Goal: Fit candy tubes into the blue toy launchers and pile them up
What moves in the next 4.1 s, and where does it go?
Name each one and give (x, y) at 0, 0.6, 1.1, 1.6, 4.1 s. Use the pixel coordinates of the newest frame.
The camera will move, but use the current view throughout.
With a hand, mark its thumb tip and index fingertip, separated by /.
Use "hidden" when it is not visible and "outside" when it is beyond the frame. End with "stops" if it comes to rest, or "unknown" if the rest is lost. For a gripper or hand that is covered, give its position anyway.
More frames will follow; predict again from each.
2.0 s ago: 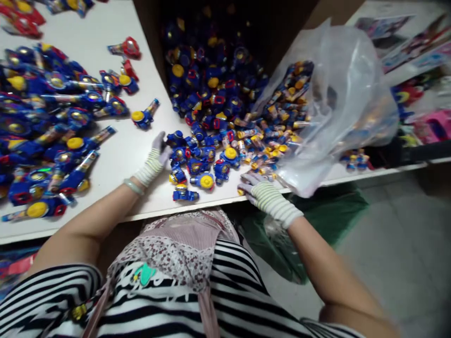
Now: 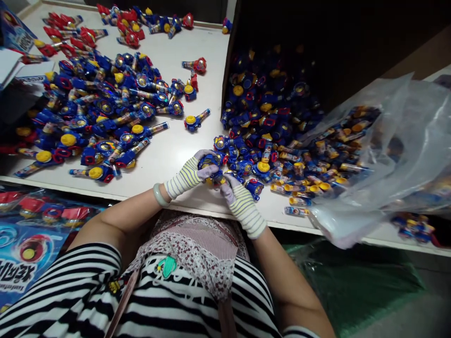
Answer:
blue toy launcher: (209, 165) (199, 161) (191, 156) hidden hidden
candy tube with yellow cap: (221, 181) (212, 185) (198, 177) hidden hidden
left hand: (217, 166)/(214, 156) (202, 163)/(206, 151) (193, 152)/(195, 143) unknown
right hand: (219, 181)/(217, 185) (206, 173)/(201, 192) (208, 173)/(204, 180) (275, 191)/(276, 184) (263, 198)/(266, 191)

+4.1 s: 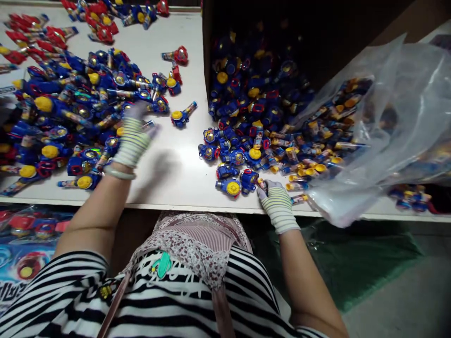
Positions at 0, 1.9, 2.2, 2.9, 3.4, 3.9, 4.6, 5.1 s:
blue toy launcher: (226, 171) (226, 171) (224, 170) (219, 167) (214, 165) (209, 159) (209, 163) (183, 155)
candy tube with yellow cap: hidden hidden (292, 155) (227, 179) (229, 186) (227, 177) (226, 186) (205, 178)
right hand: (261, 188)/(264, 181) (286, 163)/(294, 153) (285, 161)/(292, 155) (223, 184)/(224, 174) (229, 178)/(218, 187) (226, 174)/(218, 181) (230, 174)/(217, 193) (212, 182)/(204, 182)

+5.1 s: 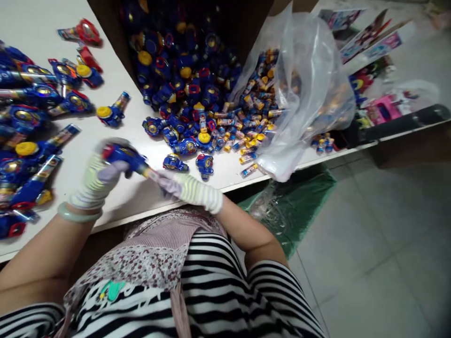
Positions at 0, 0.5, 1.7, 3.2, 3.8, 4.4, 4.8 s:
blue toy launcher: (175, 164) (175, 164) (155, 168) hidden hidden hidden hidden
blue toy launcher: (186, 146) (186, 146) (186, 146) (186, 146) (174, 151) (168, 159) (159, 157)
candy tube with yellow cap: (249, 170) (245, 166) (186, 180) hidden hidden hidden hidden
candy tube with yellow cap: hidden hidden (239, 156) (240, 157) (193, 162) (182, 179) (180, 181)
left hand: (127, 157)/(128, 144) (146, 157)/(135, 134) (171, 173)/(174, 157) (161, 143)/(164, 129) (171, 144)/(171, 132) (176, 160)/(171, 145) (166, 159)/(160, 145)
right hand: (159, 178)/(156, 180) (237, 171)/(240, 165) (179, 181)/(186, 188) (238, 162)/(240, 156) (191, 167)/(192, 156) (186, 168)/(178, 183) (177, 168)/(174, 184)

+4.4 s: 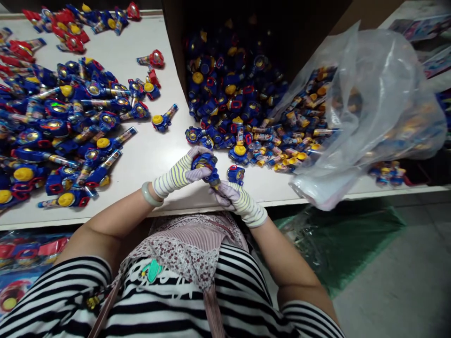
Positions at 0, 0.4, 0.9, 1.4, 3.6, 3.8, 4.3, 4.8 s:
blue toy launcher: (206, 167) (198, 164) (154, 138) hidden hidden hidden hidden hidden
blue toy launcher: (206, 144) (206, 144) (206, 144) (206, 144) (206, 144) (204, 147) (199, 156) (202, 159)
candy tube with yellow cap: (218, 188) (215, 190) (188, 153) hidden hidden hidden hidden hidden
candy tube with yellow cap: hidden hidden hidden hidden (244, 169) (240, 171) (216, 176) (216, 176)
left hand: (213, 169)/(210, 155) (204, 167)/(200, 153) (170, 144)/(175, 136) unknown
right hand: (219, 178)/(208, 190) (210, 177)/(204, 191) (213, 169)/(208, 170) (254, 156)/(259, 146) (242, 166)/(245, 159) (240, 176)/(240, 165) (213, 180)/(215, 176) (210, 180)/(213, 179)

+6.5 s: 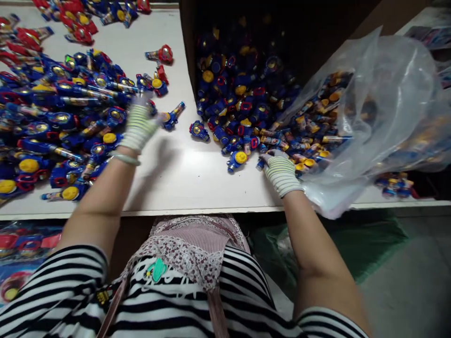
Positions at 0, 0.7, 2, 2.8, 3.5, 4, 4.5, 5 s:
blue toy launcher: (199, 131) (204, 160) hidden hidden hidden hidden hidden hidden
blue toy launcher: (237, 160) (237, 160) (237, 160) (216, 162) (198, 162) (87, 83) (111, 81) (111, 81)
blue toy launcher: hidden hidden hidden (224, 141) (224, 141) (224, 141) (206, 151) (203, 156)
candy tube with yellow cap: (263, 161) (224, 172) hidden hidden hidden hidden hidden hidden
candy tube with yellow cap: hidden hidden (267, 168) (230, 178) (211, 184) (55, 72) hidden hidden
candy tube with yellow cap: hidden hidden hidden (252, 166) (252, 166) (248, 164) (221, 170) (216, 178)
left hand: (168, 118)/(157, 98) (214, 163)/(211, 155) (218, 144)/(219, 130) (221, 162)/(218, 151) (198, 154)/(196, 141) (216, 134)/(214, 118) (211, 144)/(204, 136) (210, 153)/(204, 141)
right hand: (265, 162)/(261, 157) (219, 177)/(220, 172) (267, 170)/(266, 163) (226, 180)/(227, 174) (212, 178)/(206, 183) (242, 166)/(251, 160) (218, 173)/(219, 167) (217, 167)/(206, 181)

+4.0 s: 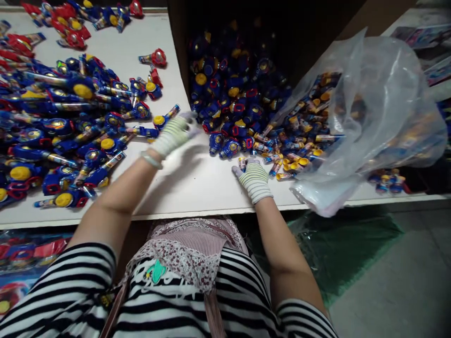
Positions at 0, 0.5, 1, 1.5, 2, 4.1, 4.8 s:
blue toy launcher: (76, 88) (101, 86) stops
blue toy launcher: (216, 143) (200, 153) (197, 159) (143, 120) hidden hidden hidden
blue toy launcher: hidden hidden hidden hidden hidden (217, 119) (201, 144)
candy tube with yellow cap: (243, 164) (216, 171) (209, 181) (172, 139) hidden hidden hidden
left hand: (210, 136)/(208, 120) (205, 146)/(198, 138) (203, 155)/(198, 144) (147, 116)/(137, 110) (236, 147)/(230, 134) (207, 121)/(201, 99) (205, 141)/(197, 129)
right hand: (237, 167)/(246, 161) (213, 175)/(214, 168) (211, 169)/(201, 183) (210, 175)/(211, 161) (261, 152)/(264, 143) (256, 145)/(260, 137) (210, 171)/(211, 162)

